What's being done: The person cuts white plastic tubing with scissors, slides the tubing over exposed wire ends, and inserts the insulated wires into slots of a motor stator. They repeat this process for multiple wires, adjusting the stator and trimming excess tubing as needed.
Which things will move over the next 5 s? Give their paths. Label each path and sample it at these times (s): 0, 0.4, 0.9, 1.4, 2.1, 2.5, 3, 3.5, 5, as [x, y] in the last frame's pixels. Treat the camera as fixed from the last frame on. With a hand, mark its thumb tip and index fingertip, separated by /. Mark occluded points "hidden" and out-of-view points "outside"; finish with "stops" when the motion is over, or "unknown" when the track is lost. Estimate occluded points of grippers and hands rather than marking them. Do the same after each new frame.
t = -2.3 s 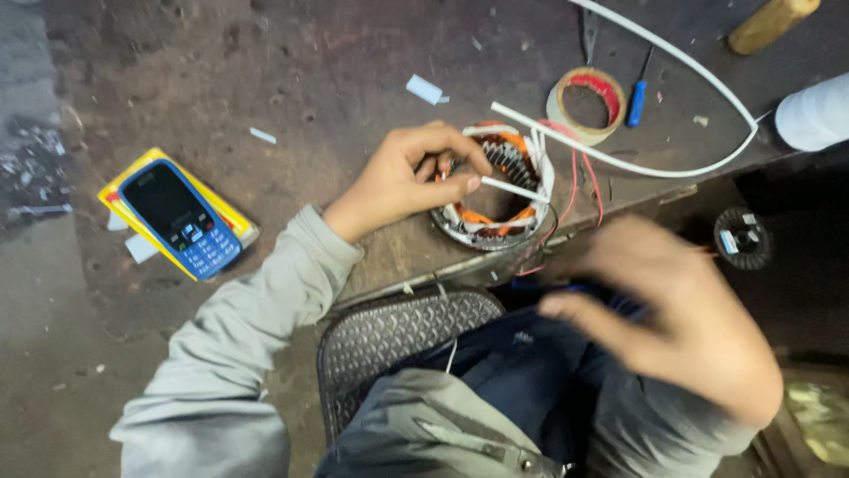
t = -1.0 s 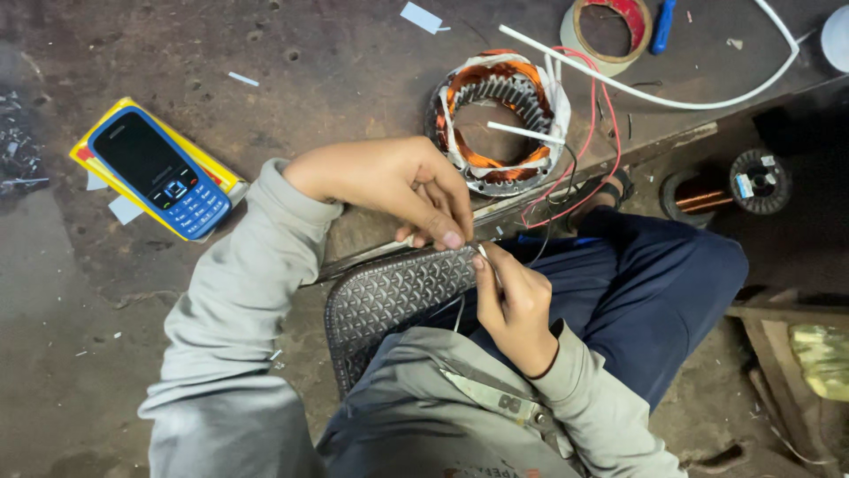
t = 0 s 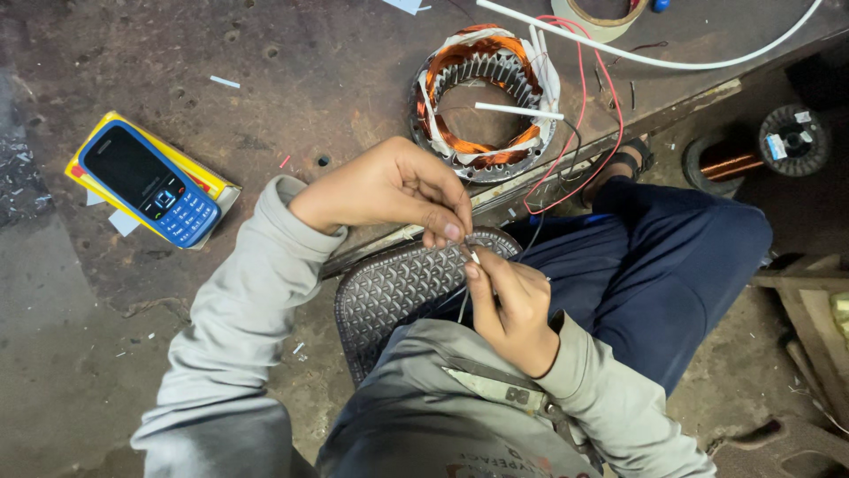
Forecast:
short white tubing sleeve: [475, 259] [469, 248] [466, 241] [472, 241] [475, 252] [471, 244] [442, 90] [395, 59] [401, 85]
black lead wire: [540, 226] [525, 224] [529, 223] [528, 223] [529, 228] [543, 225] [576, 87] hidden outside
left hand: [452, 231]/[468, 226] [455, 224]/[470, 224] [457, 229]/[473, 226] [456, 229]/[474, 224] [451, 220]/[465, 219] [444, 241]/[457, 197] [425, 123]/[425, 125] [419, 123]/[418, 150] [447, 153]/[417, 151]
right hand: [469, 263]/[472, 252] [468, 254]/[467, 243] [469, 251]/[469, 247] [487, 261]/[474, 262] [486, 277]/[493, 262] [497, 269]/[502, 259] [587, 66]/[595, 29] unknown

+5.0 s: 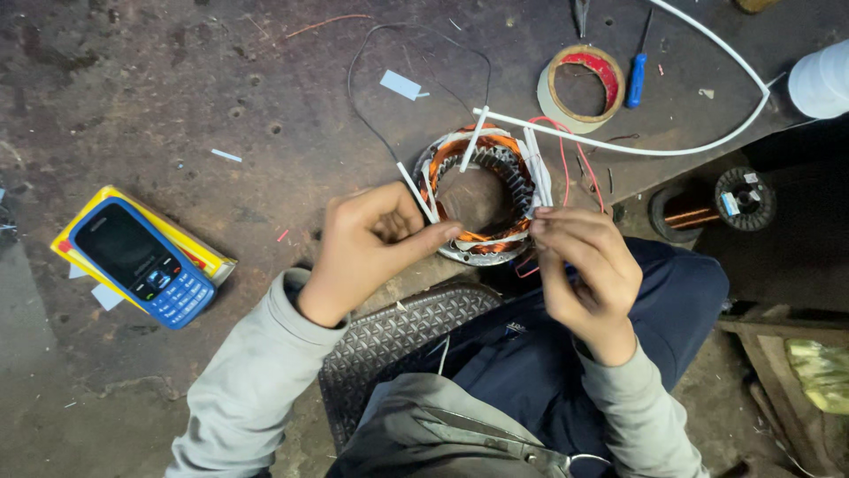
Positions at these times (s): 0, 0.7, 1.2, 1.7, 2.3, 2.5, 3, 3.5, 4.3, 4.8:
motor stator with copper windings: [482, 195] [485, 192] [489, 189] [492, 191] [479, 191] [479, 191] [476, 205] [468, 222] [450, 234] [448, 231]
short white tubing sleeve: [417, 193] [422, 182] [441, 191] [394, 194] stops
red lead wire: [590, 179] [590, 179] [590, 179] [590, 179] [590, 179] [548, 214] [538, 217] [562, 212] [511, 239] [512, 268]
long white plastic tubing: [765, 94] [765, 94] [765, 94] [765, 94] [765, 94] [783, 96] [825, 98] outside stops
left hand: [451, 234]/[422, 231] [468, 263]/[480, 242] [469, 279]/[473, 255] [489, 405]/[495, 395] [509, 403]/[525, 385] [520, 414]/[538, 391] [536, 297]/[516, 221] [446, 305]/[480, 267] [467, 305]/[464, 296] [469, 312]/[463, 302]
right hand: [542, 240]/[542, 230] [541, 239]/[558, 232] [546, 238]/[570, 234] [553, 235]/[568, 242] [582, 181]/[590, 172] [569, 145]/[558, 118] [565, 129]/[576, 104] [559, 195]/[558, 175] [561, 228]/[552, 215] [545, 244]/[540, 225]

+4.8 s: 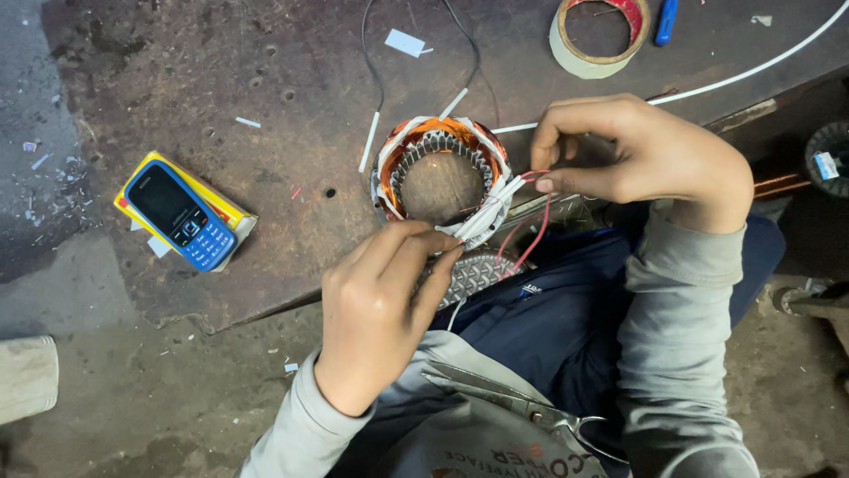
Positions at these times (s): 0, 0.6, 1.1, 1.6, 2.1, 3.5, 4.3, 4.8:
short white tubing sleeve: [369, 142] [369, 142] [369, 142] [369, 142] [369, 142] [369, 142] [397, 106] [408, 119]
red lead wire: [543, 228] [526, 230] [601, 238] [571, 231] [583, 233] [505, 247] [557, 173] [557, 173]
left hand: [452, 257]/[443, 246] [452, 256]/[444, 248] [445, 257]/[445, 242] [456, 261]/[450, 248] [461, 241]/[462, 222] [412, 242]/[408, 222] [379, 143]/[382, 119] [382, 157]/[391, 132]
right hand: [547, 191]/[542, 172] [534, 185]/[528, 168] [531, 185]/[526, 174] [532, 191]/[526, 177] [553, 169]/[548, 151] [519, 212]/[491, 185] [482, 234]/[464, 219] [487, 237]/[466, 225]

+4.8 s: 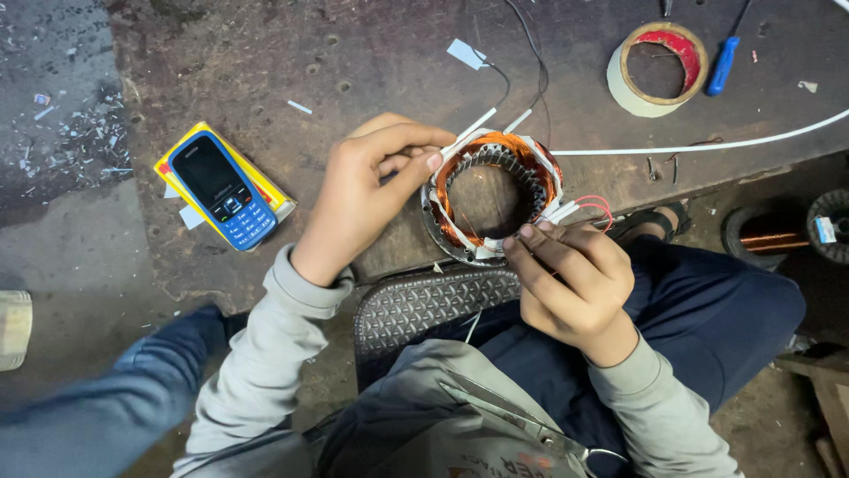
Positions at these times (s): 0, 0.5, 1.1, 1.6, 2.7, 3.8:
left hand: [436, 163]/[449, 139] [443, 196]/[465, 139] [445, 180]/[461, 139] [440, 167]/[470, 123] [450, 156]/[472, 130] [445, 158]/[468, 129]
right hand: [524, 256]/[510, 242] [520, 268]/[498, 244] [523, 273]/[479, 245] [521, 269]/[478, 246] [589, 215]/[567, 182] [509, 148]/[497, 134]

